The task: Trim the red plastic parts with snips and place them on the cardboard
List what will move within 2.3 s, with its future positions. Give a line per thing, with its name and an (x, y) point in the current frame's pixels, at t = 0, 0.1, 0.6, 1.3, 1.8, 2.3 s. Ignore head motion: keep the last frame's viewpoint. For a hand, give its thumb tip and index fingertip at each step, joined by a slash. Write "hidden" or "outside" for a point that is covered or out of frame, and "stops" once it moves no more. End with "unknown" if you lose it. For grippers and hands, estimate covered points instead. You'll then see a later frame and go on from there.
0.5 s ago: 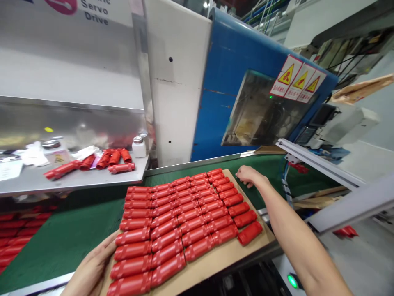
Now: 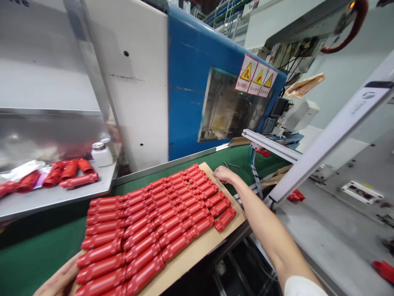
cardboard sheet with rows of red plastic parts: (159, 224) (157, 224) (152, 239) (108, 274) outside outside
right hand: (210, 173)/(213, 175) (210, 173)/(212, 175) (203, 172)/(204, 176) (176, 183)/(180, 181) (117, 209)/(130, 199) (57, 219)/(68, 222)

